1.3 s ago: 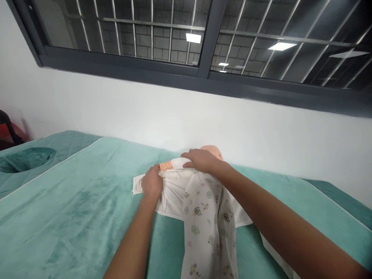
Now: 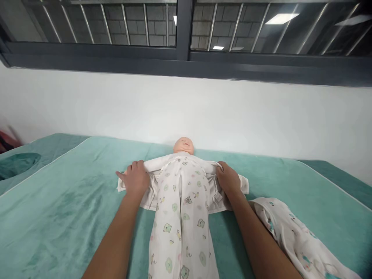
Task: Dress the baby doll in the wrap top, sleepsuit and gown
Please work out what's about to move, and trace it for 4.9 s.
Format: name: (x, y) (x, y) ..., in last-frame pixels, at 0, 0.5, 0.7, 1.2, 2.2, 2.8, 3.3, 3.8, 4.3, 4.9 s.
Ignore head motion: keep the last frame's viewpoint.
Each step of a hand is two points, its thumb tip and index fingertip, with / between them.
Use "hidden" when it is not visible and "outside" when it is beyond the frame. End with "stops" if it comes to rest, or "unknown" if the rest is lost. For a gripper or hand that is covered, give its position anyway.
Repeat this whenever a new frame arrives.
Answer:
baby doll: (182, 174) (181, 175) (177, 169) (171, 166) (175, 181) (177, 172) stops
white wrap top with pale print: (213, 192) (216, 194) (216, 194) (214, 190) (212, 190) (214, 200) stops
white pants with green animal print: (181, 219) (181, 219) (181, 219) (181, 219) (181, 219) (178, 215) (179, 224) (178, 247) (178, 260) outside
left hand: (141, 172)/(144, 165) (208, 170)/(207, 168) (210, 174)/(210, 170) (200, 162)/(204, 159) (198, 163)/(197, 159) (172, 168)/(167, 162) (169, 166)/(161, 177) (158, 209)/(160, 193) (155, 216)/(154, 210) (155, 259)/(153, 245)
right hand: (220, 168)/(216, 165) (219, 165)/(216, 168) (219, 166)/(215, 167) (223, 164)/(218, 163) (232, 162)/(233, 158) (191, 171)/(193, 166) (198, 169)/(206, 176) (198, 203)/(198, 199) (197, 205)/(195, 203) (198, 255)/(201, 248)

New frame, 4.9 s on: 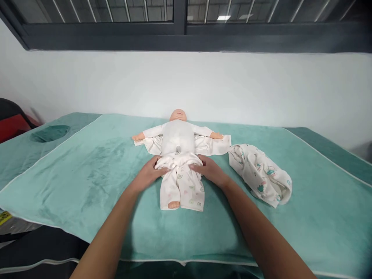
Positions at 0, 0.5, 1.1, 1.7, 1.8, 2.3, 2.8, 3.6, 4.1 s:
white pants with green animal print: (182, 181) (182, 182) (189, 210) (193, 201) (190, 197) (181, 174) (173, 182) (156, 183) (150, 180)
left hand: (167, 165)/(164, 163) (164, 175)/(160, 174) (174, 217)/(178, 189) (172, 245)/(177, 214) (179, 209)/(174, 200) (123, 93)/(105, 68) (175, 195)/(181, 174) (136, 155)/(139, 157) (140, 166)/(134, 158)
right hand: (192, 164)/(194, 164) (195, 173)/(199, 174) (208, 214)/(196, 201) (229, 223)/(217, 186) (220, 206)/(223, 176) unknown

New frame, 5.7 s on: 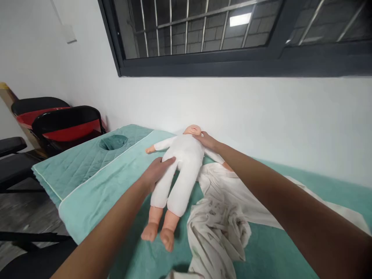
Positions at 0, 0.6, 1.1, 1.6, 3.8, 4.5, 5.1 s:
baby doll: (184, 155) (168, 153) (167, 160) stops
white wrap top with pale print: (238, 194) (238, 194) (270, 219) (367, 259) hidden hidden hidden
white pants with green animal print: (214, 236) (214, 236) outside (274, 222) hidden hidden hidden
left hand: (175, 159)/(175, 164) (157, 162)/(159, 153) (220, 241)/(242, 244) (282, 213)/(296, 184) unknown
right hand: (192, 136)/(193, 135) (208, 145)/(213, 158) (260, 209)/(254, 206) outside/(301, 205) outside unknown

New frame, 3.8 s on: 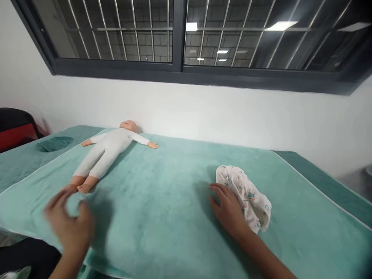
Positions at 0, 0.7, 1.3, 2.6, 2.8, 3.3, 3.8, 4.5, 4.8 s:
white wrap top with teal print: (245, 195) (261, 198) (248, 212) (198, 192) (201, 196) (208, 195) (199, 188) (168, 176) (177, 176)
white pants with teal print: hidden hidden hidden hidden hidden (267, 183) (302, 211) (312, 220) (312, 220)
right hand: (213, 197)/(208, 188) (263, 188)/(269, 196) (268, 165)/(267, 177) (206, 202)/(196, 185) (210, 198)/(205, 180) (290, 176)/(283, 172) (325, 205)/(318, 197) (215, 157)/(201, 152) (240, 160)/(229, 158)

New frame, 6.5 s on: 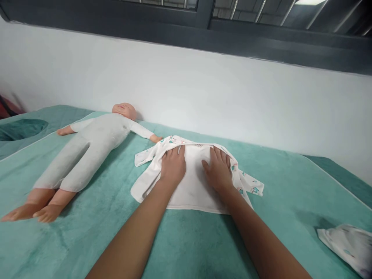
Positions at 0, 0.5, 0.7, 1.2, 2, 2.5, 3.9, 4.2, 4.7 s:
left hand: (182, 157)/(184, 145) (184, 156)/(181, 148) (184, 157)/(181, 151) (244, 219)/(238, 189) (241, 202)/(245, 201) (237, 199)/(242, 197) (233, 199)/(240, 197) (235, 201)/(241, 199) (242, 207)/(253, 199)
right hand: (206, 161)/(210, 149) (202, 161)/(205, 152) (208, 163)/(206, 155) (250, 178)/(255, 184) (257, 153)/(259, 152) (249, 155)/(251, 159) (258, 159)/(258, 153) (230, 157)/(226, 151) (241, 156)/(242, 151)

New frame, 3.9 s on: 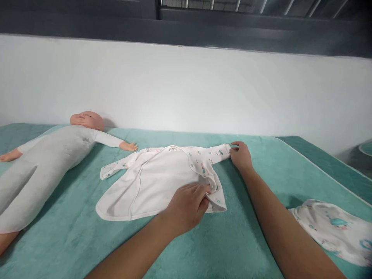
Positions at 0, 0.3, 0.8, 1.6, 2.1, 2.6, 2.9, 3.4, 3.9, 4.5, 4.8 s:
left hand: (204, 198)/(211, 194) (206, 200)/(212, 196) (212, 205)/(222, 194) (207, 211)/(233, 203) (210, 213)/(230, 207) (220, 220)/(228, 202) (216, 214)/(227, 203) (209, 209)/(214, 212) (211, 218)/(212, 222) stops
right hand: (232, 149)/(232, 144) (203, 153)/(200, 147) (216, 149)/(218, 144) (213, 152)/(211, 150) (203, 167)/(201, 166) (208, 153)/(207, 150) (214, 148)/(211, 149) (198, 166)/(190, 161) (216, 150)/(214, 146) (200, 160)/(192, 157) (195, 161)/(191, 151)

